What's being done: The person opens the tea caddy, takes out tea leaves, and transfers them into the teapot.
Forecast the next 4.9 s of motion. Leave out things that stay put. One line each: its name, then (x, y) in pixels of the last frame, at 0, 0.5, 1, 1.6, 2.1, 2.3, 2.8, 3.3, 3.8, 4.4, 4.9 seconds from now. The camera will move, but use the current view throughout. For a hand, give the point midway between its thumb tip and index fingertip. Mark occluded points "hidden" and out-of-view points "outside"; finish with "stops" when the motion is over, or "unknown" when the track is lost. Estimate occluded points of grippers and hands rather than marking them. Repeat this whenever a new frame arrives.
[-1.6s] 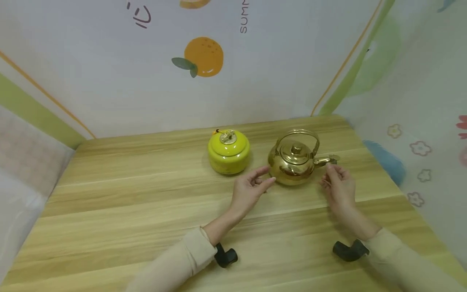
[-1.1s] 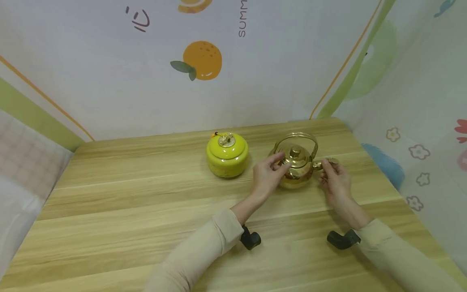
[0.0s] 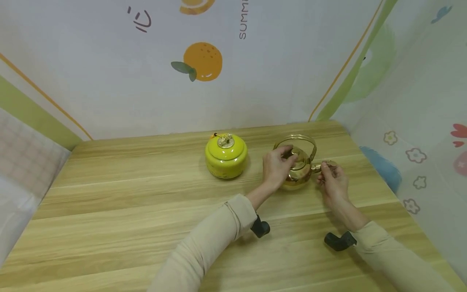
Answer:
gold teapot lid: (297, 158) (299, 158) (291, 173) (275, 197) (269, 205) (268, 207) (267, 208) stops
left hand: (293, 151) (294, 150) (286, 165) (272, 191) (267, 200) (265, 201) (265, 204) (262, 199) (230, 168) (215, 142) (218, 139)
right hand: (320, 165) (321, 164) (321, 164) (320, 164) (321, 164) (320, 164) (321, 164) (321, 164) (309, 168) (248, 158) (236, 152)

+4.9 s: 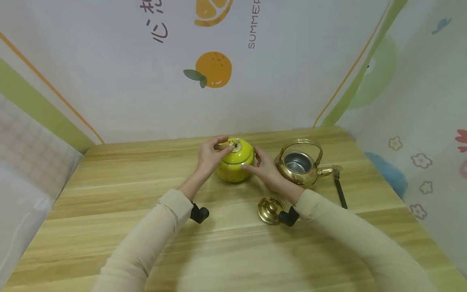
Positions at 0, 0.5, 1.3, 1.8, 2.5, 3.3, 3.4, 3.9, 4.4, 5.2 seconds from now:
yellow tea caddy lid with tassel: (236, 150) (236, 150) (237, 150) (237, 150) (237, 150) (237, 147) (236, 145) (219, 150) (197, 176) (197, 194)
left hand: (227, 142) (231, 141) (232, 142) (231, 142) (231, 142) (230, 140) (228, 139) (210, 142) (188, 169) (191, 189)

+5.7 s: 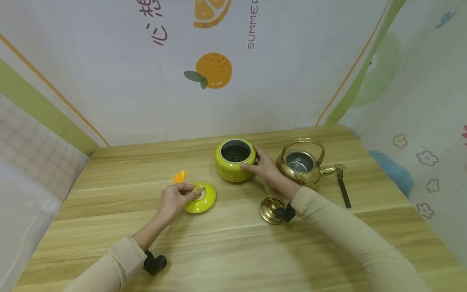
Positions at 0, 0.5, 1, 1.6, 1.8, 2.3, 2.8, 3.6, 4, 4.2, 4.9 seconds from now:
dark tea scoop: (343, 187) (343, 187) (343, 187) (343, 187) (343, 187) (343, 187) (334, 182) (337, 181) (349, 179) (356, 178) (364, 150)
left hand: (193, 192) (192, 194) (189, 176) (207, 157) (212, 155) (220, 152) stops

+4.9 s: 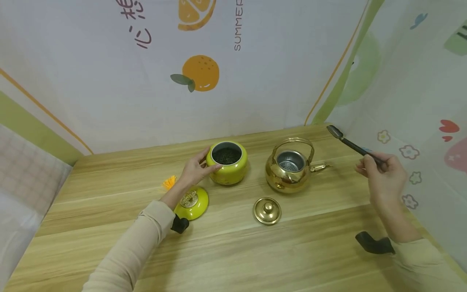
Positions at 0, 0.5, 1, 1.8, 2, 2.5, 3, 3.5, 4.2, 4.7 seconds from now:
dark tea scoop: (355, 147) (290, 144) (248, 153) (240, 153) (240, 152) (239, 154) stops
right hand: (365, 155) (307, 151) (259, 152) (242, 147) (239, 148) (236, 153) (233, 155) (232, 156) (238, 156) (242, 155)

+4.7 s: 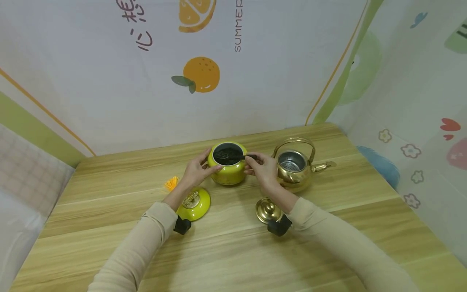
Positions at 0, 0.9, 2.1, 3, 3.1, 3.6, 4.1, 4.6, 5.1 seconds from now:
dark tea scoop: (239, 157) (253, 152) (327, 159) (323, 158) (323, 157) (318, 154) (318, 156) (317, 155) (314, 156)
scoopful of dark tea leaves: (225, 155) (232, 147) (301, 153) (299, 155) (299, 155) (295, 156) (293, 163) (291, 166) (291, 166)
left hand: (213, 157) (211, 155) (264, 167) (273, 165) stops
right hand: (243, 156) (266, 152) (341, 160) (338, 156) (336, 155) (330, 150) (328, 149) (324, 143) (319, 140)

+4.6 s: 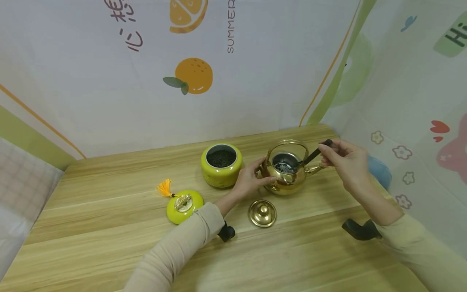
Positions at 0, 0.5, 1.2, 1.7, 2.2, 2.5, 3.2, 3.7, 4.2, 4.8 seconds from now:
dark tea scoop: (310, 157) (307, 158) (312, 160) (296, 163) (257, 157) (242, 155) (235, 155) (234, 156) stops
left hand: (267, 167) (266, 167) (266, 168) (243, 171) (202, 163) (205, 162) stops
right hand: (316, 145) (312, 142) (320, 149) (310, 161) (266, 155) (247, 151) (232, 154) (229, 157) stops

